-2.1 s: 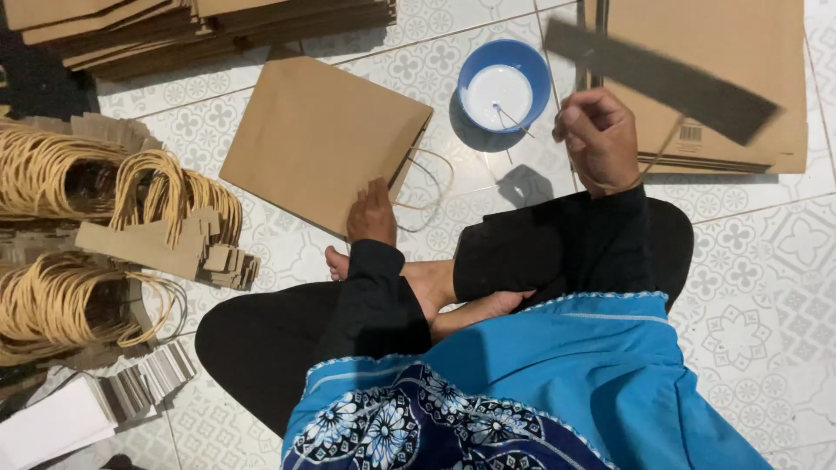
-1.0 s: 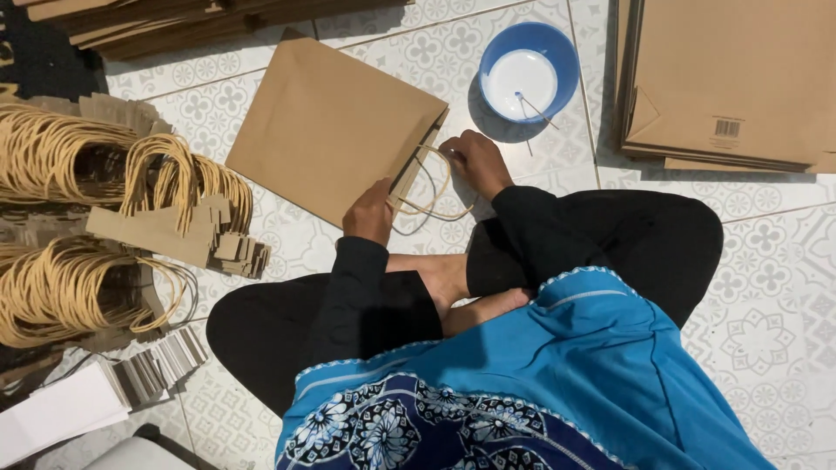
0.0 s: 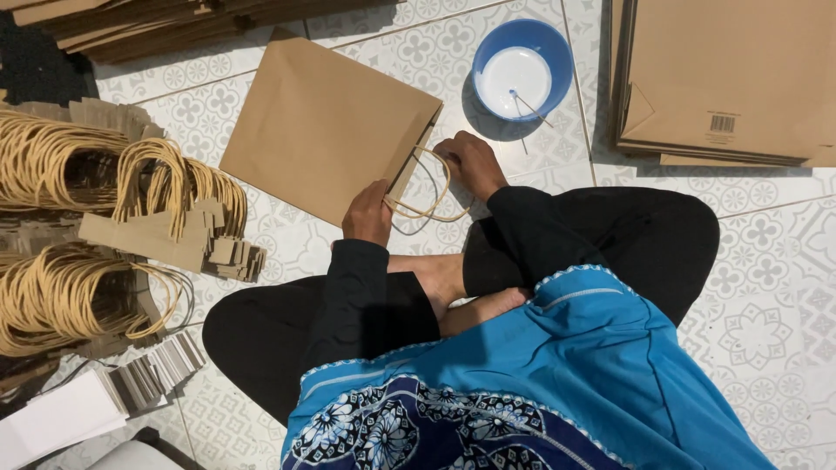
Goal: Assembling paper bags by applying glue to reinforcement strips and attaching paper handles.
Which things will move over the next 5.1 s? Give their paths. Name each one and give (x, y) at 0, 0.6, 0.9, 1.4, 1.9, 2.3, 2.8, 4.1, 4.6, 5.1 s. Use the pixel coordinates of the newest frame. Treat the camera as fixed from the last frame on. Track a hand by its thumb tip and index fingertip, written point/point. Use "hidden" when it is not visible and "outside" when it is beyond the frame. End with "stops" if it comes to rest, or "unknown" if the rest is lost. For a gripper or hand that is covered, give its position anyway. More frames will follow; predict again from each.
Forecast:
left hand: (386, 200)/(385, 181) (391, 203)/(386, 183) (391, 202)/(385, 183) (389, 198)/(385, 182) (389, 198)/(386, 182) (391, 200)/(387, 183) (391, 204)/(387, 184) (392, 199)/(389, 183) (395, 197)/(391, 184) (403, 206)/(394, 182)
right hand: (445, 160)/(436, 153) (444, 159)/(436, 154) (445, 159)/(437, 154) (433, 192)/(428, 181) (431, 215)/(414, 208) (428, 217)/(413, 210) (428, 220)/(414, 213) (435, 155)/(427, 151) (439, 154)/(428, 151) (452, 162)/(444, 147)

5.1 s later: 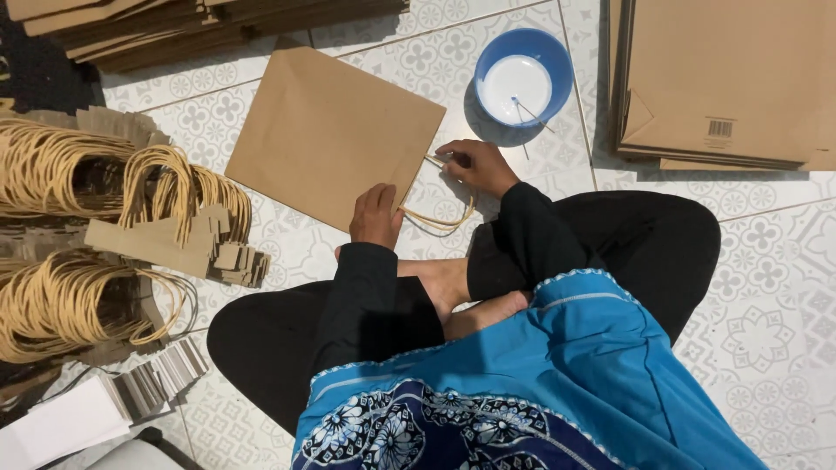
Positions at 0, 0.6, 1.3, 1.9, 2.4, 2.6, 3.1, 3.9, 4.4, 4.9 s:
paper handle with cardboard strip: (434, 197) (440, 197) (437, 201) (443, 202) (446, 219) stops
left hand: (401, 213)/(392, 190) (419, 155)/(417, 130) (431, 165)/(421, 134) (419, 175)/(415, 146) (425, 178)/(418, 148) (425, 186)/(412, 152) (443, 233)/(424, 193) (452, 240)/(423, 193) (440, 232)/(419, 193) (450, 233)/(423, 185)
right hand: (449, 169)/(441, 155) (443, 165)/(437, 158) (434, 167)/(422, 154) (442, 166)/(431, 163) (423, 161)/(416, 129) (422, 158)/(418, 129) (410, 161)/(405, 128) (410, 170)/(400, 139) (412, 174)/(404, 145) (423, 166)/(415, 134)

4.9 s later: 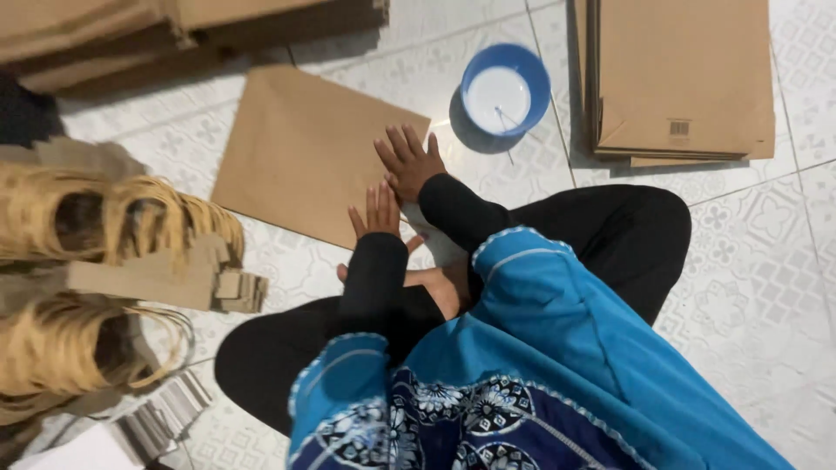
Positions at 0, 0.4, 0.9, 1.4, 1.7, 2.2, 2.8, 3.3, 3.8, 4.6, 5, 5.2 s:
brown paper bag: (319, 157) (316, 192) (322, 208) outside outside outside stops
brown paper bag with barcode: (682, 72) (682, 72) (682, 72) (682, 72) (682, 72) (682, 72) (659, 31) (696, 27) (587, 51) (331, 162) (318, 154) (318, 154)
left hand: (423, 239)/(392, 193) (410, 239)/(384, 205) (239, 215)/(147, 221) (176, 17)/outside (231, 8)/(231, 3) (254, 23)/(251, 21) (588, 123)/(569, 90) (634, 90)/(621, 58) (404, 88)/(387, 33) (309, 225)/(302, 212) (146, 288)/(103, 296) (155, 269)/(115, 277)
right hand: (389, 174)/(377, 142) (391, 159)/(405, 123) (427, 150)/(412, 130) unknown

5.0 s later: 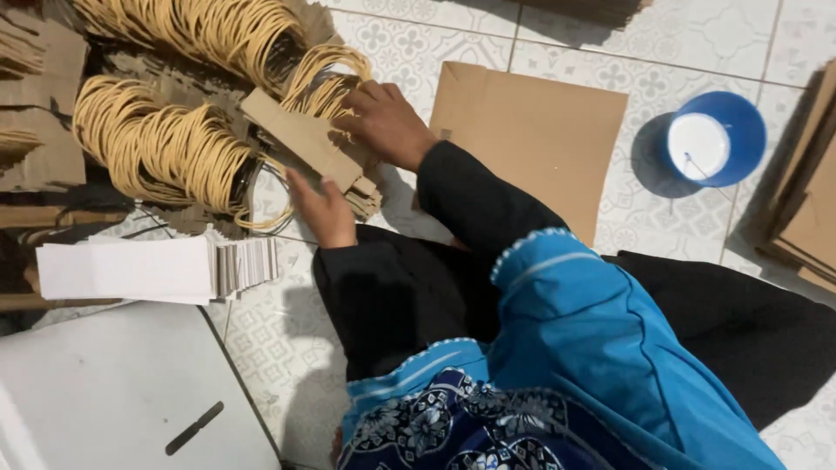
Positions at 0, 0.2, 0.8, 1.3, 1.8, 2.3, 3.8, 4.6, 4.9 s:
paper handle with cardboard strip: (306, 133) (311, 128) (505, 105) (541, 174) (542, 183) (543, 178) stops
paper handle with cardboard strip: hidden hidden (515, 110) (566, 173) (575, 173) (572, 181) (582, 185) stops
small glue brush: (703, 176) (703, 176) (705, 181) (707, 184) (720, 198) (758, 184) (696, 203) (708, 209) (715, 202)
left hand: (329, 181)/(293, 168) (343, 171)/(308, 158) (458, 164)/(447, 131) (508, 183)/(520, 169) (526, 200)/(525, 172) (538, 197)/(524, 174) (548, 207)/(534, 181) stops
right hand: (356, 137)/(345, 125) (350, 133)/(350, 128) (511, 186)/(498, 169) (695, 199)/(704, 186) (711, 203)/(709, 198) (746, 207)/(747, 203) (676, 222)/(676, 212) (682, 231)/(680, 229) (694, 224)/(691, 218)

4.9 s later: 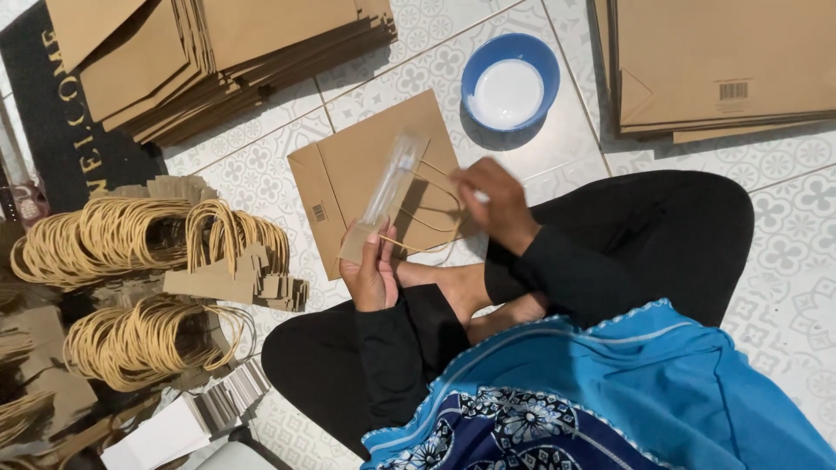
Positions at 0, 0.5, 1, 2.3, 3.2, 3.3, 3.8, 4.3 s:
small glue brush: (434, 171) (440, 157) (439, 158) (376, 256) (367, 269) (380, 250) (392, 225) (384, 241)
left hand: (375, 236)/(356, 221) (377, 237)/(358, 222) (384, 239)/(361, 221) (398, 238)/(386, 217) (395, 241)/(386, 221) stops
right hand: (456, 186)/(451, 183) (456, 174)/(452, 170) (451, 174)/(444, 169) (400, 258)/(389, 251) (392, 270)/(375, 265) (406, 251)/(389, 246) (410, 244)/(396, 233) (408, 252)/(394, 241)

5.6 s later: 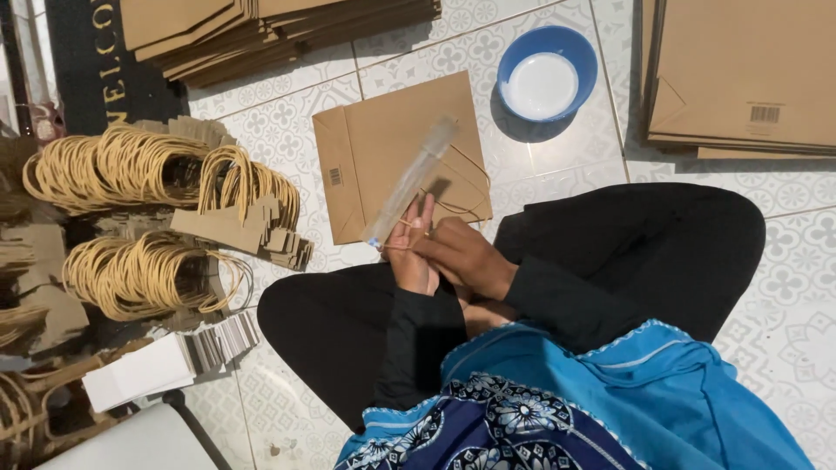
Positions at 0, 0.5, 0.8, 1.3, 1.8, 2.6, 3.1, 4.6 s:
paper handle with cardboard strip: (417, 185) (404, 183) (401, 179) (403, 184) (396, 188) (407, 186) (347, 182) (519, 138)
paper handle with cardboard strip: (423, 185) (404, 185) (400, 182) (414, 179) (418, 168) (422, 177) (411, 160) (411, 160)
small glue brush: (400, 247) (388, 234) (418, 192) (424, 205) (420, 222) (404, 225) (445, 158) hidden
left hand: (419, 218)/(412, 198) (412, 213)/(404, 194) (406, 213)/(398, 193) (409, 218)/(399, 196) (408, 218)/(397, 197) (414, 217)/(407, 196) (357, 209)/(350, 192) (464, 190)/(452, 162)
right hand: (428, 245)/(409, 236) (412, 236)/(402, 230) (434, 201)/(426, 194) (441, 214)/(431, 209) (439, 223)/(429, 214) (424, 225)/(417, 214) (458, 178)/(455, 172) (472, 160)/(470, 156)

